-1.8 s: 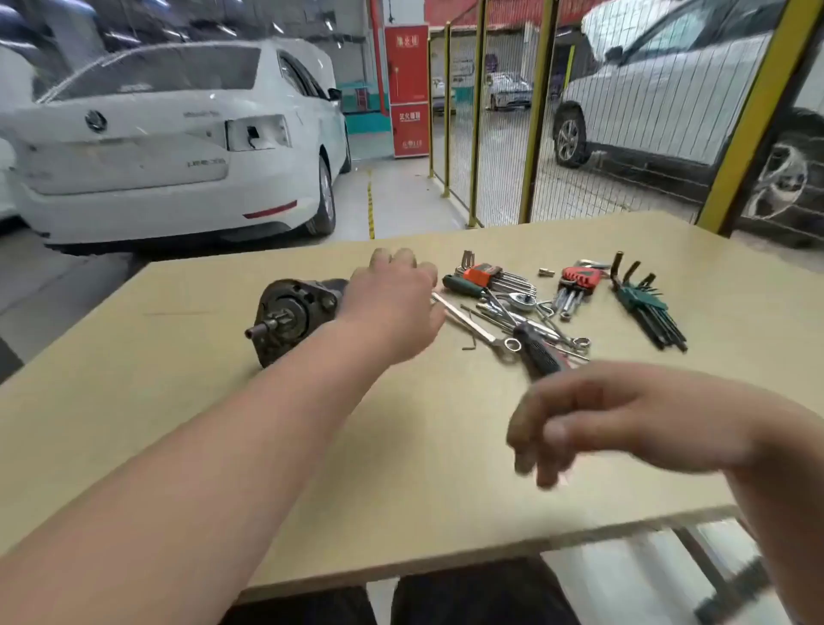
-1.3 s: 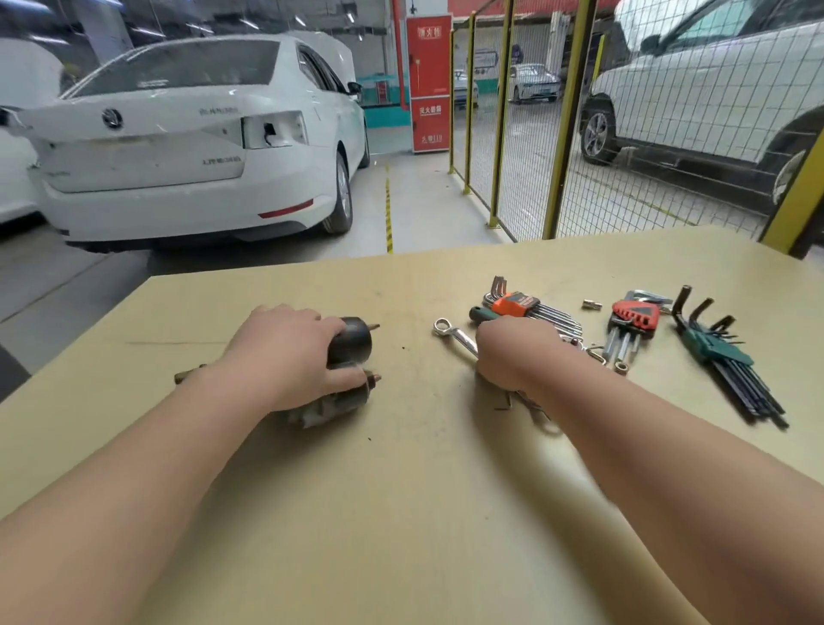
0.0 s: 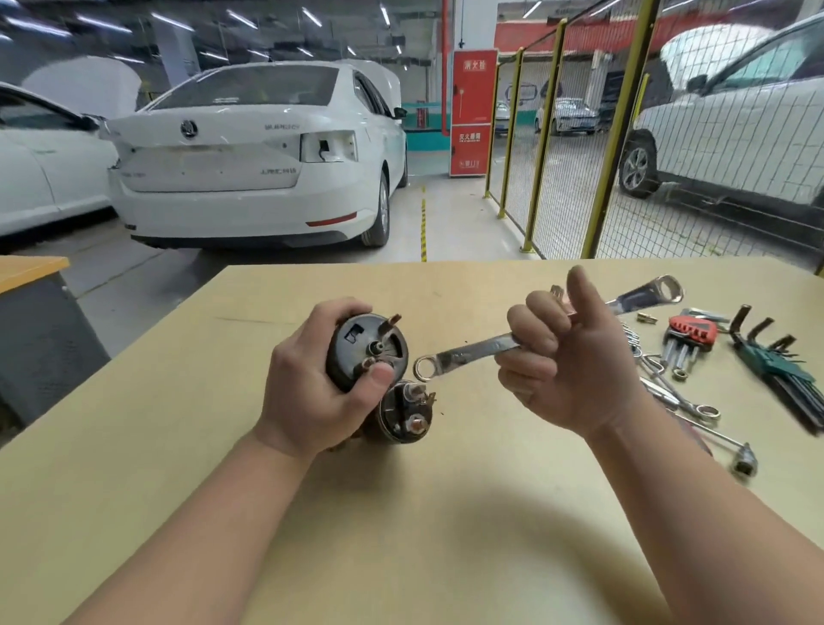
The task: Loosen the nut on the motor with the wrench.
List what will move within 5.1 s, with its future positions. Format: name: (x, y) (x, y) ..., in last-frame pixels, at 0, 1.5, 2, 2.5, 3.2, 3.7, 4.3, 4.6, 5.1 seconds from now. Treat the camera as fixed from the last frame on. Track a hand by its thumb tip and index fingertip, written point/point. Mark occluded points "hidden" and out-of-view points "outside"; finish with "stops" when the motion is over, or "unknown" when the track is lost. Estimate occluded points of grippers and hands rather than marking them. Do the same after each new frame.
black starter motor: (376, 378) (378, 356) (386, 351) (384, 351) (398, 348) (412, 346) (403, 346) stops
long offset double ring wrench: (547, 332) (518, 344) (475, 320) (440, 291) (530, 361) (591, 347) stops
silver combination wrench: (669, 393) (669, 393) (669, 393) (669, 393) (669, 393) (669, 393) (669, 393) (669, 393) (601, 348)
left hand: (383, 352)/(368, 305) (405, 381)/(372, 300) (391, 326)/(384, 298) (398, 347)/(382, 296) (413, 343)/(396, 292) (426, 334)/(412, 290) (410, 340)/(397, 293) (415, 337)/(397, 291) (413, 339)/(390, 292)
right hand: (555, 270)/(556, 330) (458, 359)/(436, 358) (454, 343)/(431, 350) (437, 315)/(431, 324) (515, 374)/(530, 396) (592, 358)/(581, 358) (663, 358)/(664, 366) (626, 348)/(623, 340) (605, 346)/(599, 341)

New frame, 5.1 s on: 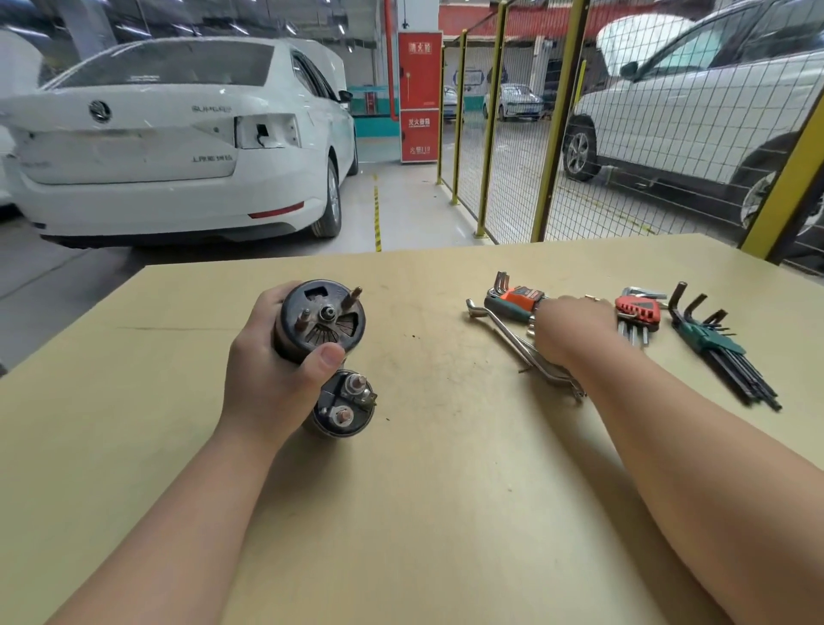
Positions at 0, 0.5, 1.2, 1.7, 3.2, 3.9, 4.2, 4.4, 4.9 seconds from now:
black starter motor: (327, 354) (330, 354) (327, 374) (339, 370) (339, 369) (334, 370) (335, 370) stops
silver combination wrench: (547, 338) (524, 259) (441, 432) (381, 447) (398, 466) (394, 467) (404, 484) (404, 472) hidden
left hand: (341, 345)/(314, 291) (337, 348)/(323, 293) (330, 364)/(324, 307) (340, 358)/(333, 307) (338, 358)/(330, 308) (331, 357)/(326, 311) (331, 357)/(326, 311) (334, 356)/(328, 311) (339, 358)/(329, 314)
right hand: (554, 331)/(547, 327) (495, 259)/(503, 258) (403, 370)/(393, 385) (395, 392)/(406, 411) (391, 406)/(402, 420) (408, 347)/(423, 371) (393, 401)/(406, 417) (386, 412)/(404, 419) (528, 258)/(503, 309)

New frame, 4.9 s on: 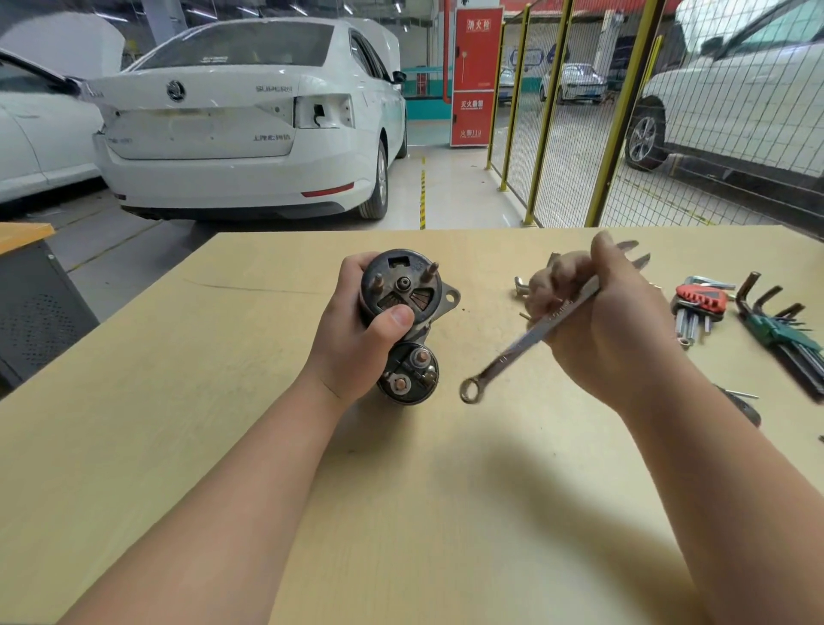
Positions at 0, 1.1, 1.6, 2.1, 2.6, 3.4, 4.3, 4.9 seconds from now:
silver combination wrench: (554, 320) (528, 341) (468, 268) (538, 341) (481, 266) (520, 342) (465, 375) (479, 380)
left hand: (406, 313)/(396, 274) (425, 350)/(396, 274) (421, 331)/(402, 274) (424, 326)/(407, 269) (416, 326)/(399, 273) (418, 322)/(401, 272) (412, 316)/(393, 274) (415, 314)/(397, 274)
right hand: (593, 230)/(567, 274) (537, 312)/(517, 325) (454, 266)/(446, 285) (496, 325)/(496, 338) (453, 264)/(451, 280) (492, 319)/(482, 336) (439, 392)/(396, 341) (446, 386)/(426, 357)

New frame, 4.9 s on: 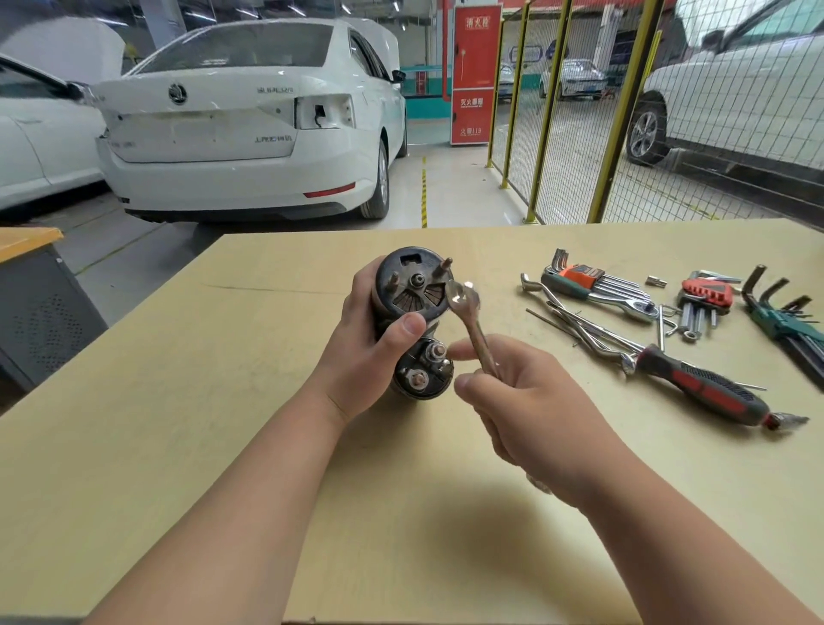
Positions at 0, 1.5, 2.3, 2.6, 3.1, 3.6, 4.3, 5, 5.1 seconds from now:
silver combination wrench: (492, 374) (473, 269) (541, 325) (466, 250) (517, 270) (544, 375) (493, 195) (534, 345) (525, 305)
left hand: (426, 310)/(407, 271) (437, 337)/(406, 273) (434, 335)/(400, 271) (423, 330)/(396, 274) (418, 322)/(397, 272) (431, 335)/(397, 276) (419, 328)/(392, 275) (427, 336)/(395, 277) (425, 334)/(396, 277)
right hand: (459, 380)/(439, 353) (471, 256)/(464, 268) (526, 301)/(513, 313) (452, 233)/(453, 255) (519, 245)/(509, 251) (545, 350)/(527, 365) (485, 165)/(477, 190) (541, 318)/(523, 330) (524, 276)/(513, 290)

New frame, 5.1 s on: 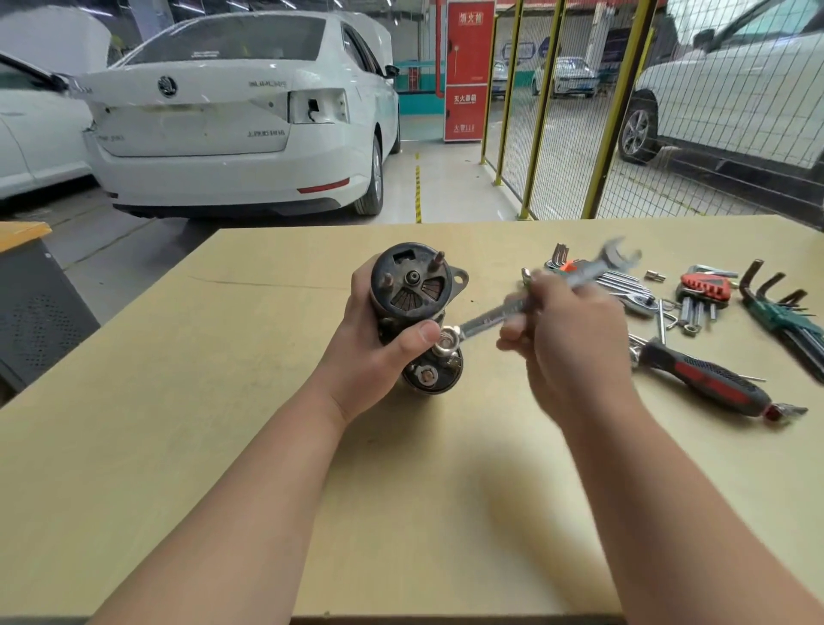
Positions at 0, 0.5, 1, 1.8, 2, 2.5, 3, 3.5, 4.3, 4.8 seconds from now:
silver combination wrench: (534, 298) (544, 307) (548, 330) (479, 243) (525, 281) (548, 323) (533, 269) (516, 275) (527, 283) (511, 260)
left hand: (434, 327)/(402, 270) (436, 317)/(402, 270) (436, 332)/(401, 270) (444, 343)/(404, 270) (437, 332)/(406, 266) (437, 335)/(401, 272) (439, 334)/(402, 267) (441, 340)/(402, 270) stops
right hand: (533, 269)/(523, 282) (535, 280)/(531, 294) (550, 305)/(534, 323) (461, 217)/(464, 236) (524, 248)/(514, 267) (547, 295)/(537, 306) (528, 228)/(516, 263) (514, 237)/(507, 255) (537, 243)/(520, 260) (515, 208)/(505, 232)

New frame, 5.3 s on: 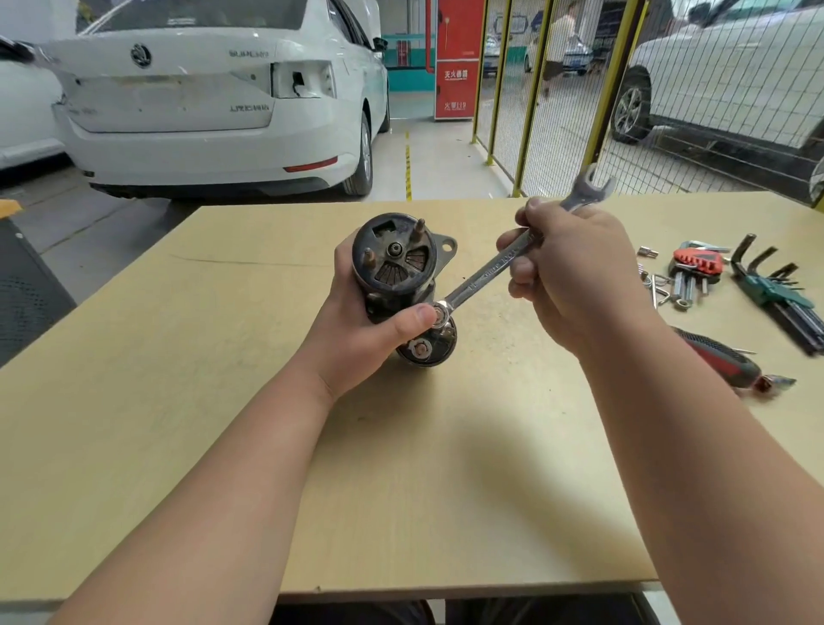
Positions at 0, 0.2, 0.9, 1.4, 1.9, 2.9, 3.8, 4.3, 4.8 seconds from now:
black starter motor: (400, 287) (402, 288) (400, 285) (403, 285) (403, 288) (435, 276) (440, 274) stops
silver combination wrench: (518, 247) (475, 212) (543, 293) (554, 313) (455, 191) (564, 289) (523, 297) stops
left hand: (431, 314)/(386, 245) (434, 316)/(389, 247) (419, 298)/(383, 249) (419, 306)/(384, 248) (442, 318)/(386, 246) (465, 298)/(423, 228) (437, 295)/(421, 216) (438, 292)/(428, 214) (451, 290)/(427, 209)
right hand: (529, 203)/(515, 219) (468, 162)/(459, 186) (580, 254)/(560, 254) (591, 283)/(578, 286) (437, 133)/(434, 160) (597, 258)/(580, 257) (445, 293)/(482, 286) (452, 296)/(474, 293) (456, 286)/(493, 304)

